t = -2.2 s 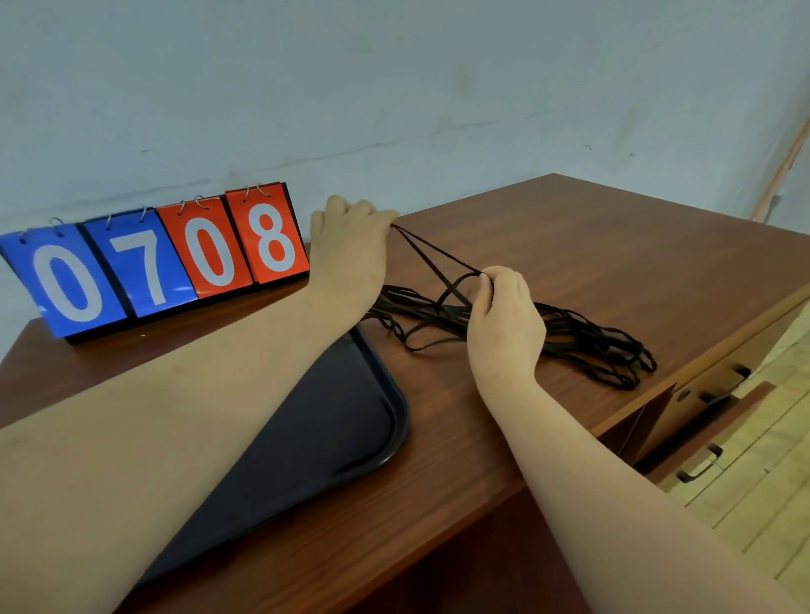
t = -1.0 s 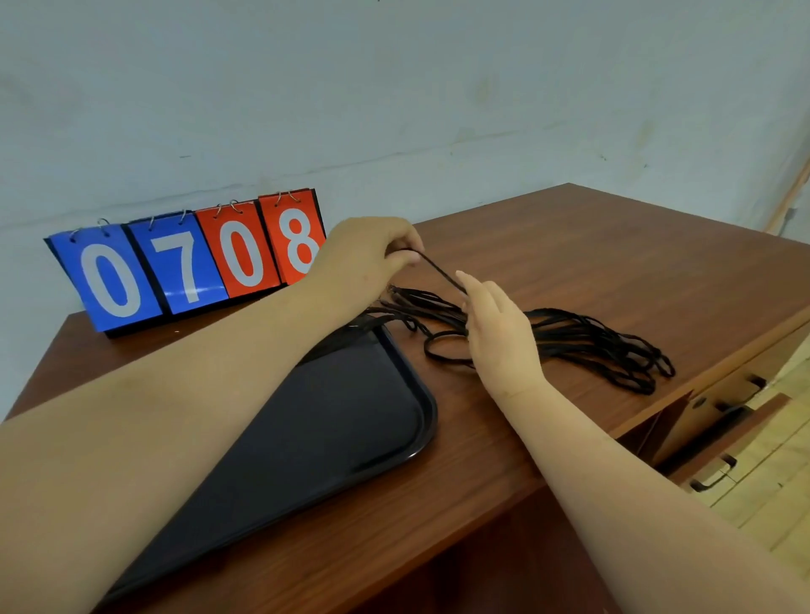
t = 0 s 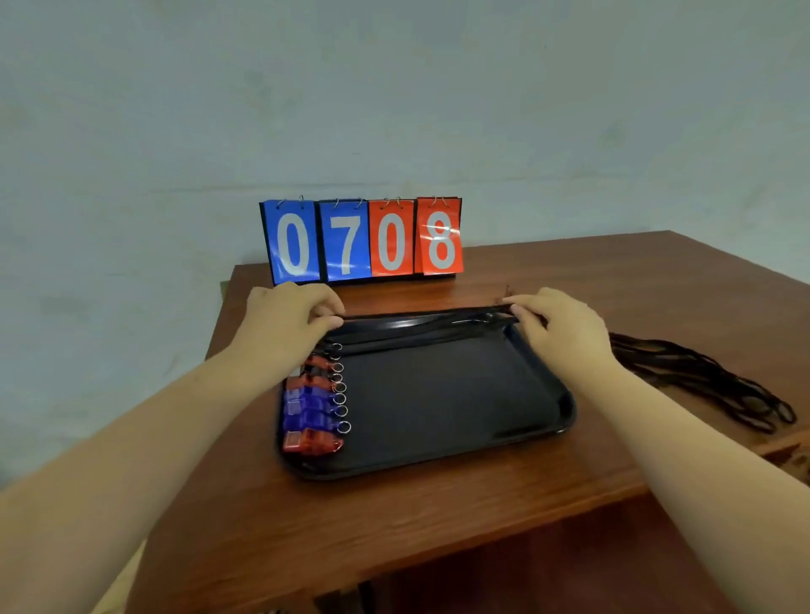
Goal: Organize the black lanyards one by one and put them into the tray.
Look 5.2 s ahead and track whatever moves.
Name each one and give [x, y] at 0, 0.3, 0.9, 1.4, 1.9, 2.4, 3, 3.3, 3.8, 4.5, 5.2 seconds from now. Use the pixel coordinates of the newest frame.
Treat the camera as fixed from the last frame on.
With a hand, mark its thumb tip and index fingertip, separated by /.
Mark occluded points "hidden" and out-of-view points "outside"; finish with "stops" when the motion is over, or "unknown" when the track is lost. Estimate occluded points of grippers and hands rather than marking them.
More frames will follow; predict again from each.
black lanyard: [443, 310] [436, 333] [443, 353] [441, 352] [434, 351] stops
black lanyard: hidden hidden hidden hidden hidden [668, 377] [678, 380] [624, 364] [607, 383] [554, 376] [451, 332]
left hand: [343, 312]/[345, 309] [342, 338]/[342, 341] [340, 345]/[339, 352] [346, 345]/[344, 350] [408, 355]/[407, 357] [587, 389]/[581, 350] [576, 398]/[567, 399] [575, 386]/[576, 355] [566, 377]/[590, 373] [463, 356]/[474, 347] [333, 327]/[341, 319]
right hand: [517, 301]/[505, 292] [516, 316]/[510, 316] [530, 338]/[528, 337] [531, 335]/[521, 332] [569, 322]/[559, 317] [567, 359]/[573, 346] [604, 351]/[606, 354] [591, 353]/[589, 350] [588, 377]/[588, 381] [574, 382]/[561, 367] [536, 339]/[524, 333]

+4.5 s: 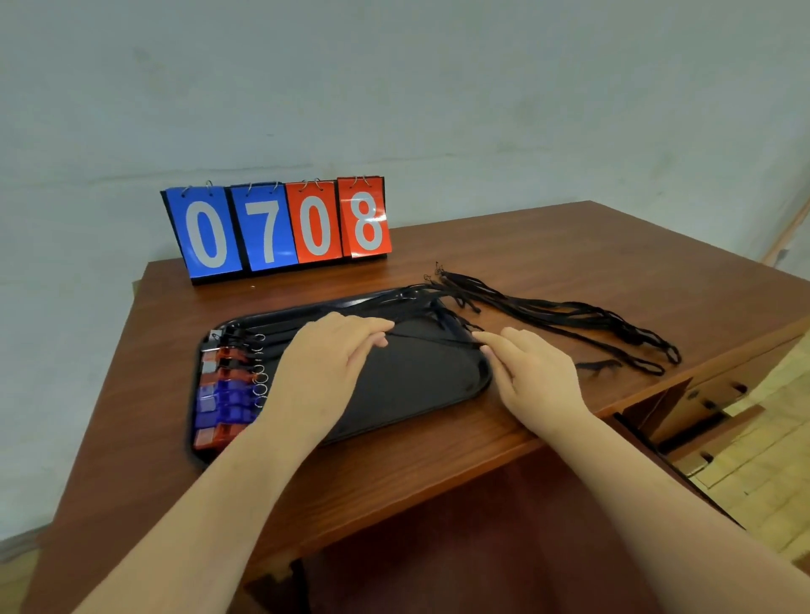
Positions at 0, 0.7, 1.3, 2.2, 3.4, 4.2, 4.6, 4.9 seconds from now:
black lanyard: [462, 342] [364, 309] [360, 326] [363, 337] [366, 338] [360, 333] [373, 334] [373, 334]
left hand: [374, 331]/[388, 322] [245, 316]/[254, 307] [260, 345]/[258, 343] [255, 354]/[259, 352] [263, 350]/[260, 364] [252, 337]/[258, 346] [303, 307]/[312, 299] [445, 306]/[452, 307]
right hand: [489, 347]/[480, 334] [459, 310]/[449, 306] [463, 302]/[453, 295] [462, 312]/[464, 304] [463, 311]/[461, 304] [483, 296]/[476, 291] [530, 296]/[526, 286] [525, 315]/[532, 304]

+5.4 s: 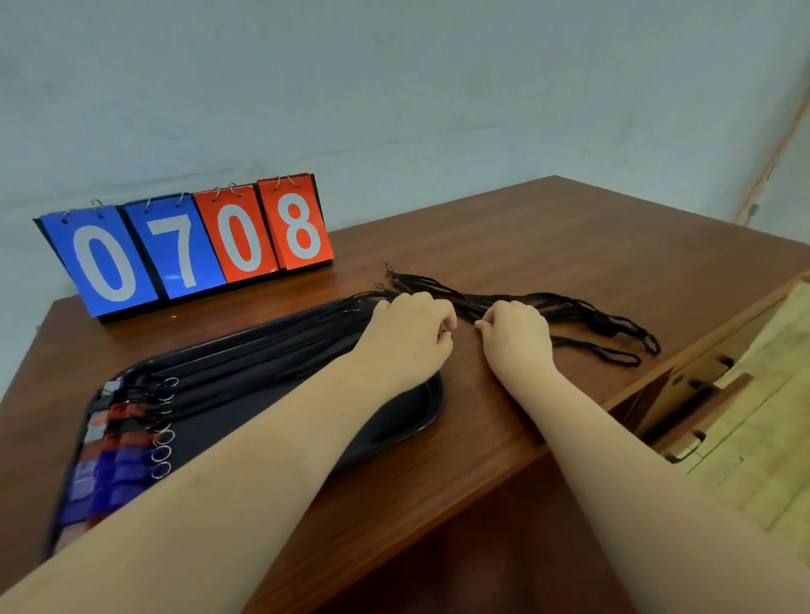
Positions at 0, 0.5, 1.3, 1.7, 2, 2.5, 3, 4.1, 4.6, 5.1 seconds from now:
black lanyard: [554, 341] [554, 340] [474, 288] [447, 282] [418, 287] [347, 327] [292, 370] [307, 384] [302, 381] [297, 382]
left hand: [448, 327]/[456, 325] [447, 336]/[454, 331] [465, 293]/[472, 252] [391, 237]/[401, 206] [327, 257]/[327, 233] [214, 335]/[225, 324] [137, 397]/[144, 389] [168, 427]/[158, 434] [167, 427]/[156, 434] [154, 418]/[153, 422]
right hand: [478, 314]/[487, 318] [481, 311]/[494, 314] [481, 294]/[483, 296] [472, 299]/[466, 289] [467, 308]/[457, 288] [443, 320]/[433, 304] [409, 339]/[410, 338] [435, 337]/[420, 334] [429, 337]/[405, 329] [435, 329]/[412, 324]

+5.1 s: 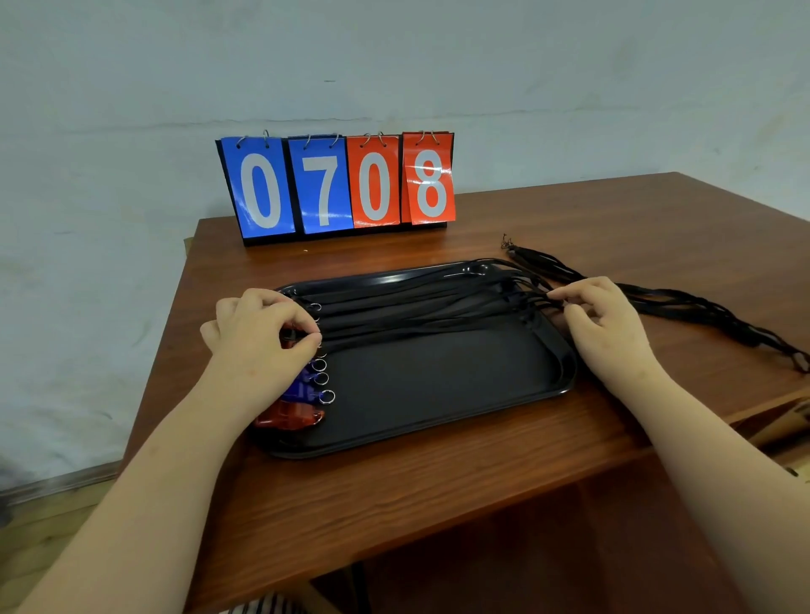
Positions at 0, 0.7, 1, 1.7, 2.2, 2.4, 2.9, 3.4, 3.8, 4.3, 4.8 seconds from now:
black lanyard: [445, 327] [492, 318] hidden hidden hidden hidden hidden hidden hidden hidden hidden
black lanyard: hidden [615, 294] [616, 295] [632, 282] [628, 278] [626, 281] [617, 299] [615, 281] [617, 287] [615, 272] [627, 257]
left hand: [318, 333]/[319, 336] [471, 291]/[476, 291] [581, 290]/[588, 293] [594, 284]/[605, 241] [605, 261]/[604, 225] [594, 284]/[598, 253] [592, 304]/[605, 287] [562, 273]/[582, 260] [590, 280]/[586, 299] [638, 228]/[640, 223] [585, 205]/[604, 190]
right hand: [570, 304]/[547, 295] [625, 300]/[627, 283] [611, 299]/[622, 286] [629, 278]/[629, 283] [624, 285]/[625, 287] [635, 283]/[636, 285] [634, 284]/[626, 283] [636, 289]/[630, 278] [637, 288]/[630, 276] [626, 273]/[614, 282] [633, 282]/[625, 281]

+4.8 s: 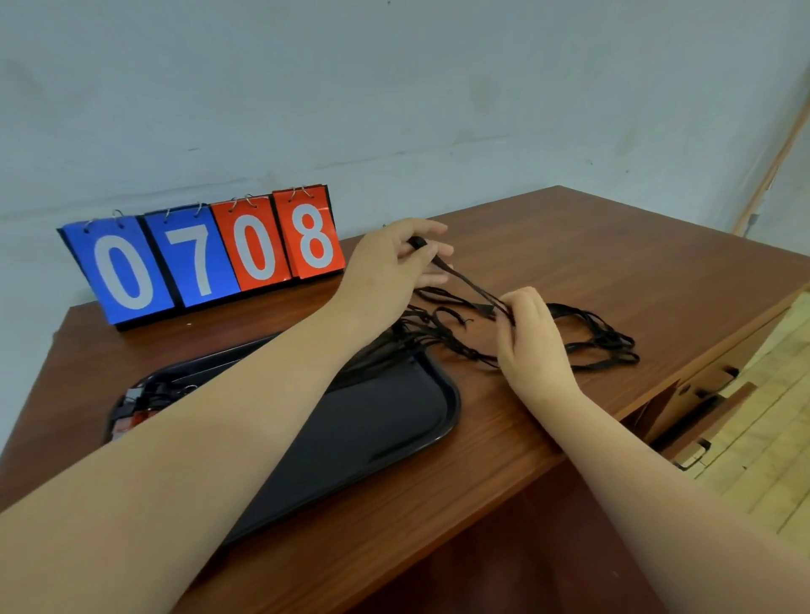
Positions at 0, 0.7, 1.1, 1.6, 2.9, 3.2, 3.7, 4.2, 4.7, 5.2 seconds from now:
black lanyard: [481, 290] [361, 296] [318, 333] [304, 368] [341, 390] [343, 392] [338, 394] [335, 394] [330, 395] [339, 391]
left hand: [428, 248]/[444, 232] [238, 286]/[261, 287] [194, 355]/[195, 351] [129, 418]/[143, 403] [153, 460]/[180, 464] [155, 459]/[181, 466] [146, 463]/[186, 474] [160, 453]/[186, 454] [132, 440]/[176, 454] [95, 429]/[136, 453]
right hand: [497, 310]/[492, 309] [397, 307]/[398, 296] [357, 333]/[364, 319] [376, 349]/[368, 342] [427, 344]/[432, 342] [439, 350]/[436, 345] [443, 355]/[432, 352] [445, 356]/[434, 352] [449, 356]/[427, 352] [458, 346]/[435, 348]

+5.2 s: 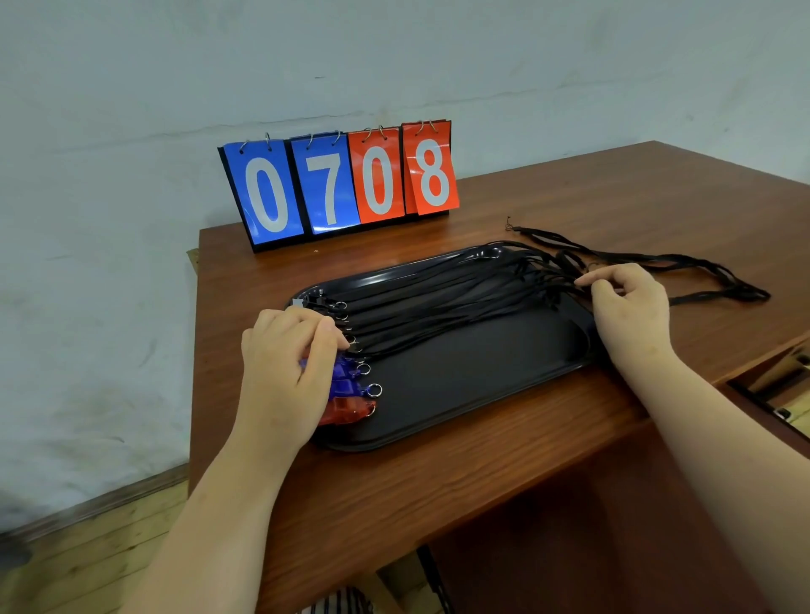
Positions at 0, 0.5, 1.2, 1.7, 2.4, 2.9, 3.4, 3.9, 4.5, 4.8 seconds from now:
black lanyard: [676, 300] [676, 300] [640, 302] [629, 263] [608, 186] [515, 161] [463, 268] [470, 316] [479, 338] [478, 339]
left hand: [316, 319]/[345, 344] [419, 297]/[426, 320] [570, 297]/[555, 320] [541, 298]/[535, 317] [555, 261]/[552, 215] [458, 227]/[468, 225] [352, 276]/[372, 267] [338, 345]/[343, 332] [331, 359]/[345, 343] [337, 365]/[353, 349]
right hand: [603, 282]/[579, 283] [622, 277]/[602, 269] [616, 302]/[616, 299] [639, 261]/[633, 270] [654, 133]/[630, 130] [565, 122]/[547, 122] [551, 247]/[539, 250] [590, 297]/[575, 292] [587, 303]/[583, 298] [590, 303]/[592, 299]

